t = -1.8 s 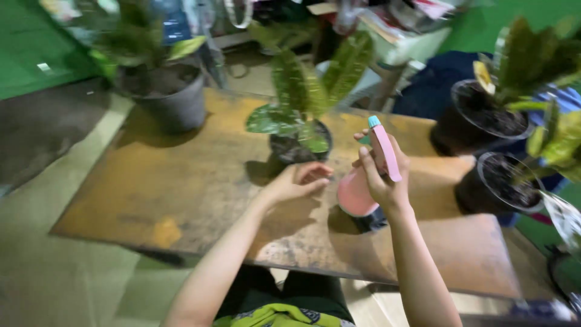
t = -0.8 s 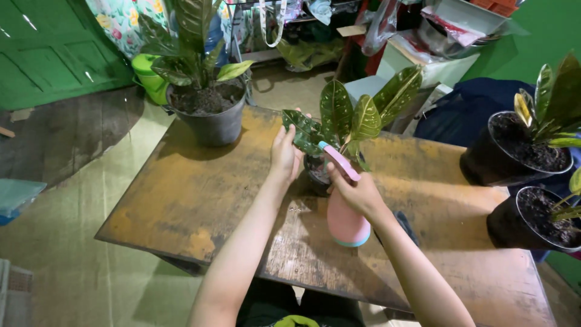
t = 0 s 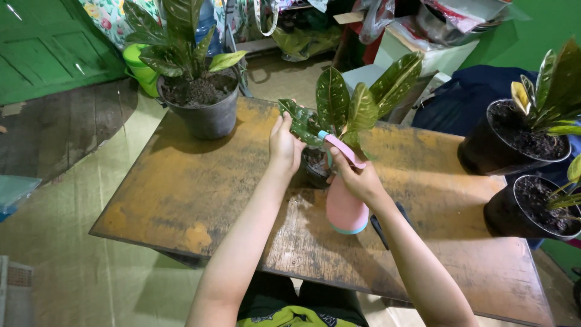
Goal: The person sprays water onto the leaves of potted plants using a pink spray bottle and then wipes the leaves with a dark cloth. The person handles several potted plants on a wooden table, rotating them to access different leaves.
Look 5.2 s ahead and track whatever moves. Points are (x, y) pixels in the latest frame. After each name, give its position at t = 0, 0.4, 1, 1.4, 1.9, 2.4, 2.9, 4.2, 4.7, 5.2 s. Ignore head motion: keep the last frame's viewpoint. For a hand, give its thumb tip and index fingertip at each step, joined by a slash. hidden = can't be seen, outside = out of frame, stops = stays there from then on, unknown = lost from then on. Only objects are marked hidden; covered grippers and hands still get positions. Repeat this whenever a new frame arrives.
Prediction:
pink spray bottle: (347, 193) (352, 194) (354, 197) (357, 199) (362, 203) (365, 208) (370, 215) (452, 184) (461, 181) (455, 188)
dark grey cloth: (389, 227) (389, 227) (389, 227) (389, 227) (389, 227) (389, 227) (389, 227) (389, 227) (391, 218) (369, 205)
left hand: (284, 110)/(288, 106) (283, 111)/(283, 109) (282, 108)/(277, 110) (283, 108)/(278, 109) (280, 112)/(275, 115) (280, 115)/(276, 117) (274, 117)/(276, 114) (436, 182)/(442, 171) (390, 207)/(390, 195) (368, 203)/(370, 180)
right hand: (322, 152)/(328, 150) (336, 154)/(335, 149) (336, 156)/(338, 155) (337, 157)/(337, 150) (341, 159)/(340, 152) (344, 167)/(359, 189) (350, 176)/(358, 196) (477, 152)/(487, 142) (448, 179)/(457, 168) (369, 204)/(368, 185)

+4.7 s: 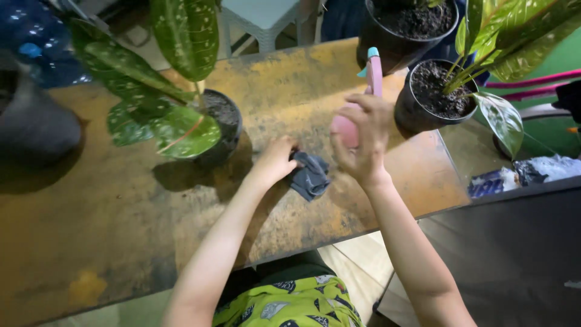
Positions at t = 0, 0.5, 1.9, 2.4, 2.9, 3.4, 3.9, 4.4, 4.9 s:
pink spray bottle: (356, 116) (349, 128) stops
dark grey cloth: (309, 174) (267, 176) (185, 198) (173, 212) (167, 194) (183, 192) (156, 126) (127, 101) (86, 102)
left hand: (302, 164)/(300, 149) (259, 183)/(253, 154) (156, 216)/(157, 203) (140, 225)/(147, 204) (127, 195)/(122, 184) (148, 194)/(133, 179) (64, 127)/(104, 110) (20, 126)/(70, 78) (14, 130)/(72, 75)
right hand: (329, 129)/(336, 111) (255, 189)/(250, 164) (162, 185)/(155, 171) (138, 190)/(125, 177) (142, 219)/(132, 192) (142, 204)/(146, 198) (128, 147)/(102, 118) (115, 127)/(88, 123) (62, 117)/(37, 117)

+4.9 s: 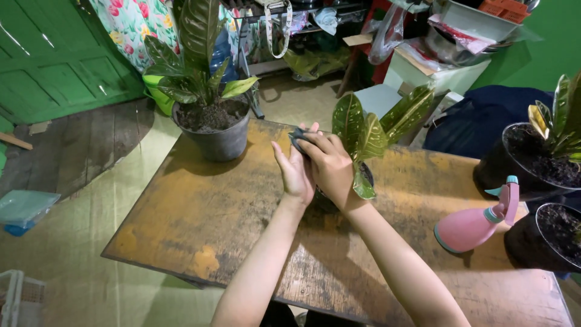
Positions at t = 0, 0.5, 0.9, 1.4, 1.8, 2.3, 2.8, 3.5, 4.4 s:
dark grey cloth: (300, 139) (307, 152) (298, 136) (299, 136) (314, 156) (309, 138) (318, 161) (324, 145) (322, 156)
left hand: (269, 143)/(302, 122) (265, 143)/(295, 123) (268, 148)/(302, 126) (270, 147)/(302, 124) (267, 144)/(302, 128) (272, 143)/(306, 129) (291, 142)/(303, 130) (293, 144)/(313, 137) (301, 154)/(319, 149)
right hand: (307, 146)/(294, 142) (314, 158)/(302, 152) (306, 141)/(293, 134) (305, 141)/(292, 135) (320, 168)/(309, 160) (317, 142)/(306, 135) (327, 173)/(313, 164) (331, 157)/(321, 143) (330, 164)/(319, 153)

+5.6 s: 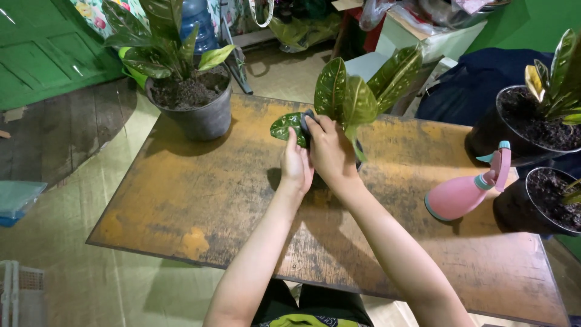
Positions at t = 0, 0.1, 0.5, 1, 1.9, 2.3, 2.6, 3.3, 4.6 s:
dark grey cloth: (308, 123) (310, 129) (319, 139) (311, 139) (316, 139) (291, 129) (305, 133) (297, 124) (303, 102)
left hand: (287, 125)/(310, 125) (286, 126)/(307, 124) (279, 122)/(303, 119) (286, 125)/(307, 122) (274, 125)/(294, 119) (268, 124)/(300, 117) (261, 123)/(297, 111) (264, 121)/(302, 109) (279, 117)/(289, 110)
right hand: (314, 135)/(306, 121) (317, 142)/(309, 126) (324, 148)/(318, 135) (318, 152)/(309, 141) (321, 149)/(314, 137) (297, 139)/(287, 127) (317, 148)/(304, 133) (308, 136)/(295, 124) (310, 109)/(300, 99)

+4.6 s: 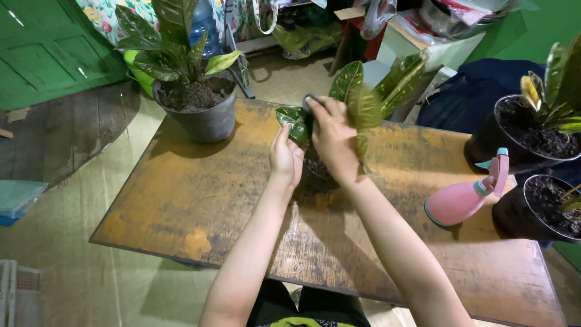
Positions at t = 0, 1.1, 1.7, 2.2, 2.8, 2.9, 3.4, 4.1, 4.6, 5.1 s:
pink spray bottle: (466, 197) (466, 197) (466, 197) (466, 197) (466, 197) (466, 197) (466, 197) (466, 197) (466, 197) (494, 178)
dark grey cloth: (310, 105) (289, 112) (300, 129) (319, 126) (310, 163) (316, 171) (354, 194) (365, 210) (387, 222) (387, 222)
left hand: (285, 120)/(295, 113) (290, 127)/(291, 110) (278, 122)/(296, 114) (288, 125)/(290, 114) (273, 138)/(271, 126) (277, 149)/(275, 139) (325, 185)/(321, 185) (356, 214)/(358, 212) (434, 199)/(438, 180) (467, 212)/(472, 170)
right hand: (316, 113)/(307, 102) (296, 122)/(285, 113) (306, 141)/(296, 125) (327, 137)/(316, 124) (326, 171)/(311, 161) (329, 179)/(315, 170) (353, 204)/(347, 199) (365, 226)/(364, 217) (469, 188)/(505, 178) (470, 170)/(501, 147)

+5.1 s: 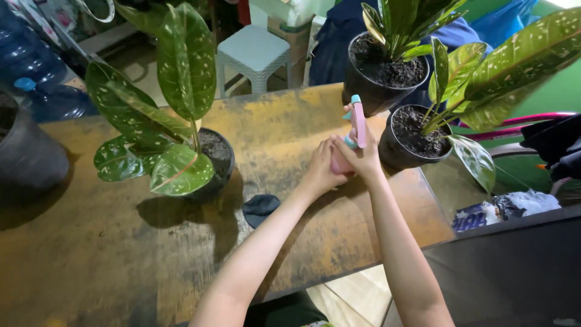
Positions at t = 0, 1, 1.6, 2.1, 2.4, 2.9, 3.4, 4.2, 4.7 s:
pink spray bottle: (346, 148) (225, 244) (233, 235) (226, 234) (187, 260) (149, 280) (160, 272) (176, 275) (189, 272)
small speckled plant in black pot: (196, 156) (196, 156) (166, 189) outside stops
left hand: (348, 179)/(339, 136) (158, 207)/(162, 215) (169, 176)/(165, 176) (114, 193)/(105, 176) (82, 125)/(78, 113) (88, 134)/(75, 101) (86, 138)/(73, 104) (76, 144)/(58, 108) (75, 143)/(55, 108)
right hand: (333, 139)/(352, 108) (232, 202)/(228, 197) (230, 194)/(232, 186) (220, 191)/(219, 182) (171, 187)/(172, 179) (124, 192)/(153, 211) (147, 184)/(173, 203) (147, 192)/(186, 206) (159, 195)/(193, 207)

